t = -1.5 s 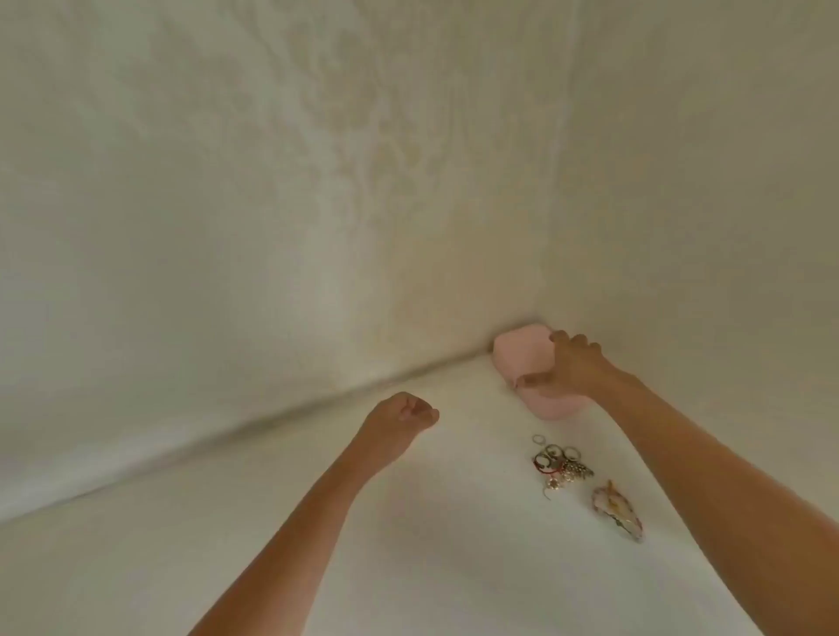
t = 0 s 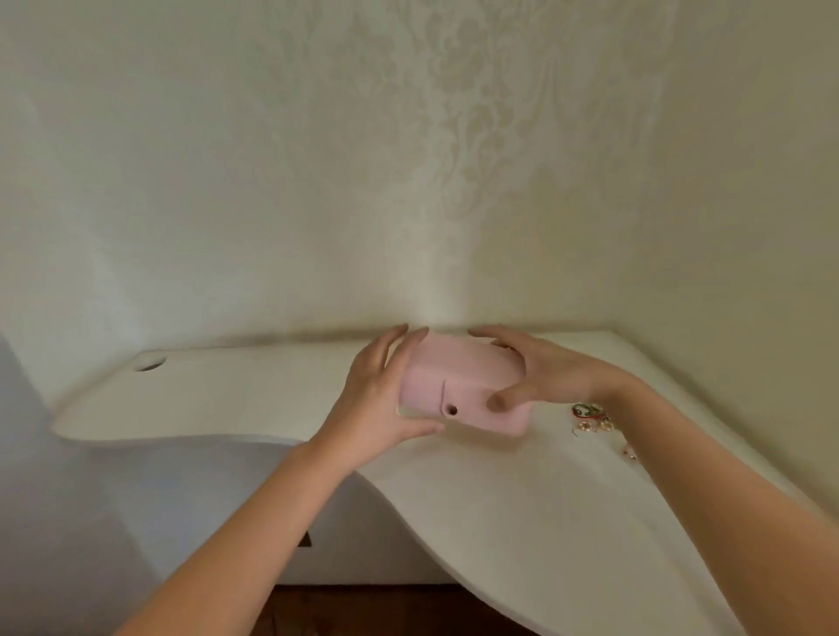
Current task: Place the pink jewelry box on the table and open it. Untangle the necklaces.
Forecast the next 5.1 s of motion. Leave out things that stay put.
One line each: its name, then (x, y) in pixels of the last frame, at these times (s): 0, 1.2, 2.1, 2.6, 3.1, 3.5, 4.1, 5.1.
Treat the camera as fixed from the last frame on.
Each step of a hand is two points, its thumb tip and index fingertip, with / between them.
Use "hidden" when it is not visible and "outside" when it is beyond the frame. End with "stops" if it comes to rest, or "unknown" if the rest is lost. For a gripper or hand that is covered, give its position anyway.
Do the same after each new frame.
pink jewelry box: (464, 383) (475, 453) (461, 443) (454, 417) (450, 418) (453, 420) (422, 352) (338, 364)
tangled bunch of necklaces: hidden hidden hidden hidden hidden hidden (575, 331) (518, 391)
left hand: (445, 424)/(423, 326) (455, 478)/(453, 422) (457, 340)/(434, 359) (419, 324)/(418, 351) (405, 342)/(405, 369) (403, 342)/(408, 364) (361, 281)/(368, 297) (280, 369)/(272, 365)
right hand: (488, 409)/(466, 332) (490, 477)/(446, 414) (510, 359)/(511, 334) (480, 404)/(485, 387) (439, 362)/(472, 372) (438, 373)/(454, 389) (577, 313)/(566, 324) (510, 390)/(509, 388)

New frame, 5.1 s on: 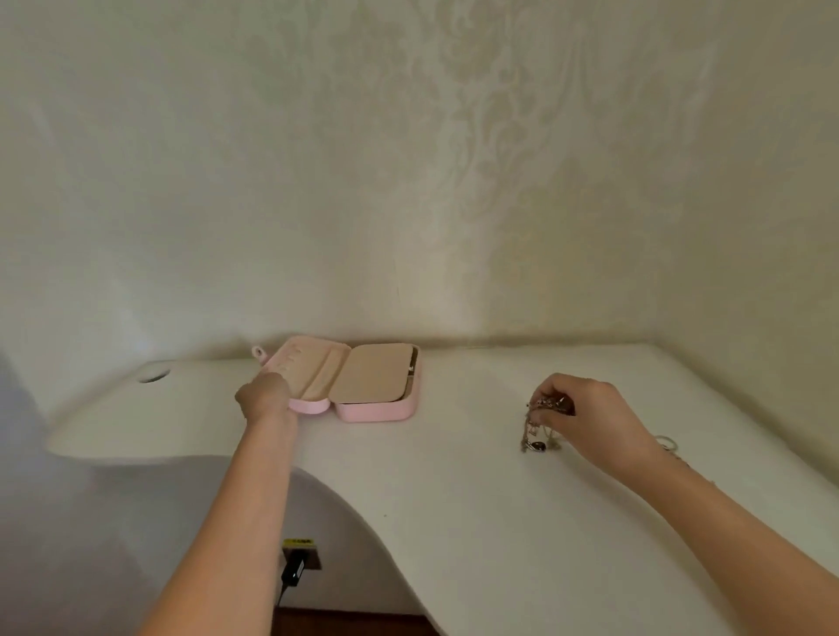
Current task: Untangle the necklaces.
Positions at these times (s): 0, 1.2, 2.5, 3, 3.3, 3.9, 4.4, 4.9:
tangled bunch of necklaces: (544, 417) (590, 383) (555, 403) (559, 392) (546, 389) (550, 394) (567, 394) (580, 406)
left hand: (280, 384)/(273, 379) (586, 370)/(593, 371) (576, 369)/(573, 386) (568, 354)/(561, 374) (559, 347)/(555, 368) (563, 357)/(570, 377) (576, 373)/(581, 381) (577, 377)/(586, 382)
right hand: (534, 416)/(533, 413) (606, 376)/(592, 360) (559, 399)/(568, 396) (576, 386)/(575, 374) (575, 378)/(569, 391) (562, 391)/(561, 395) (580, 382)/(591, 383) (583, 376)/(586, 378)

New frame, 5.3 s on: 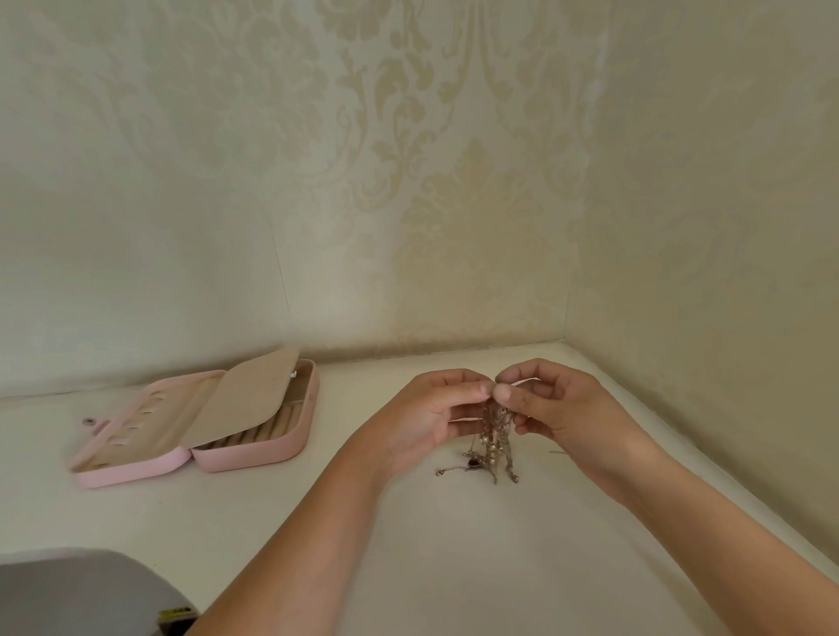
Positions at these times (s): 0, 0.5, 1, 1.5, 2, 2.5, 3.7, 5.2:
tangled bunch of necklaces: (494, 428) (503, 423) (485, 406) (475, 430) (510, 426) (490, 431) (489, 447) (498, 423)
left hand: (499, 392)/(501, 398) (502, 384)/(487, 406) (483, 362)/(485, 386) (490, 368)/(477, 390) (469, 375)/(465, 393) (501, 398)/(503, 405) (489, 378)/(479, 398) (497, 375)/(509, 398)
right hand: (491, 393)/(492, 387) (516, 392)/(506, 394) (506, 393)/(496, 401) (489, 408)/(477, 401) (524, 371)/(516, 382) (503, 401)/(499, 391) (501, 390)/(508, 381) (543, 342)/(565, 380)

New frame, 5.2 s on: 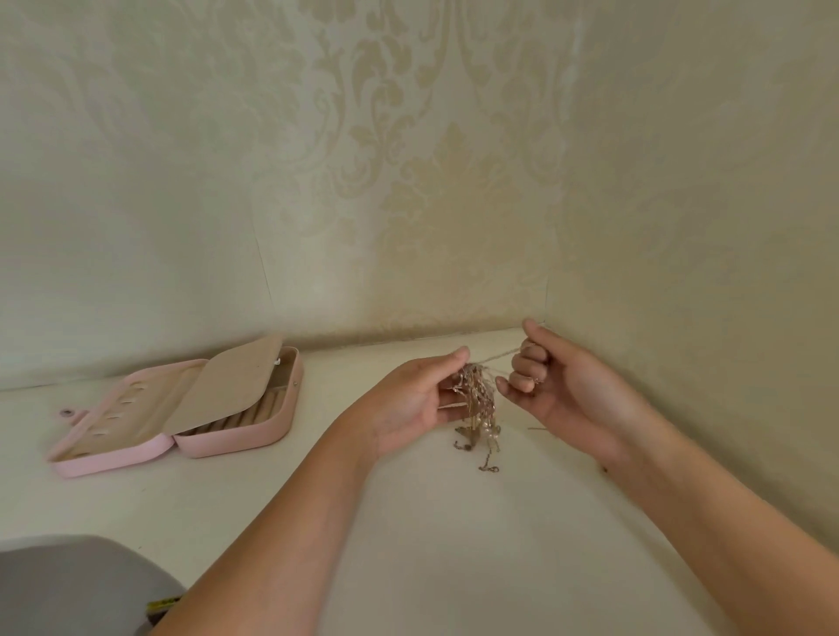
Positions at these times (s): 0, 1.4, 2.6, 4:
tangled bunch of necklaces: (477, 400) (466, 420) (474, 397) (488, 403)
left hand: (475, 354)/(487, 376) (478, 362)/(464, 383) (481, 344)/(496, 371) (492, 393)/(480, 394)
right hand: (520, 321)/(540, 357) (478, 398)/(475, 398) (483, 374)/(476, 379) (492, 374)/(491, 377)

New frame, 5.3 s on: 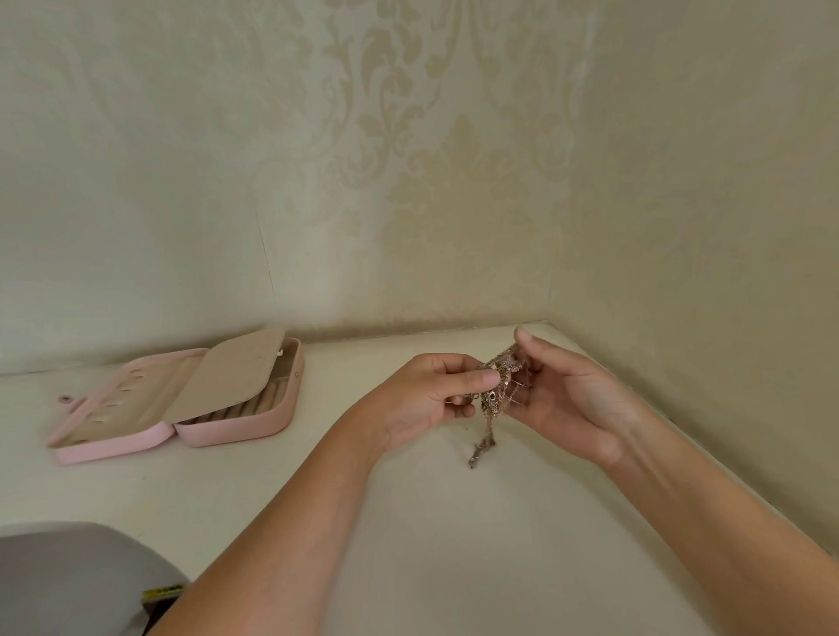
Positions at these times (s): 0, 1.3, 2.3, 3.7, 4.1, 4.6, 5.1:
tangled bunch of necklaces: (498, 389) (480, 393) (486, 414) (486, 372) (473, 373) (516, 387) (514, 381)
left hand: (500, 382)/(499, 385) (472, 344)/(491, 339) (512, 382)/(493, 394) (487, 337)/(492, 351) (483, 329)/(485, 356) (481, 353)/(483, 366) (513, 369)/(515, 364)
right hand: (507, 332)/(519, 357) (482, 377)/(486, 382) (496, 385)/(499, 388) (511, 361)/(507, 352) (472, 389)/(478, 372) (516, 353)/(509, 355) (520, 374)/(517, 344)

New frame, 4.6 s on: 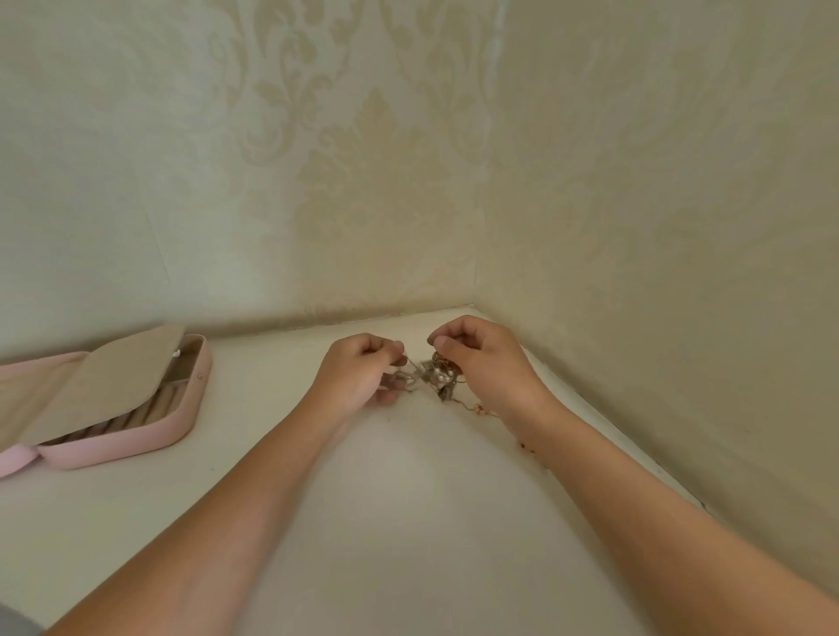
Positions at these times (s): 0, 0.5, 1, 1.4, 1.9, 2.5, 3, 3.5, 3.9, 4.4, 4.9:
tangled bunch of necklaces: (437, 374) (433, 368) (417, 365) (396, 374) (397, 388) (403, 377) (433, 376) (428, 363) (429, 384) (432, 366) (417, 367)
left hand: (401, 341)/(405, 354) (431, 357)/(434, 351) (416, 334)/(423, 347) (398, 319)/(404, 334) (409, 328)/(408, 350) (407, 320)/(426, 361) (426, 339)/(431, 358) (421, 356)/(428, 352) (429, 363)/(422, 373) (432, 354)/(425, 364) (411, 338)/(408, 344)
right hand: (434, 339)/(428, 342) (438, 360)/(434, 331) (435, 356)/(436, 357) (447, 364)/(433, 354) (391, 384)/(407, 381) (410, 353)/(396, 362) (416, 340)/(417, 352) (433, 334)/(425, 345) (430, 360)/(425, 362) (448, 340)/(441, 346) (447, 349)/(437, 357)

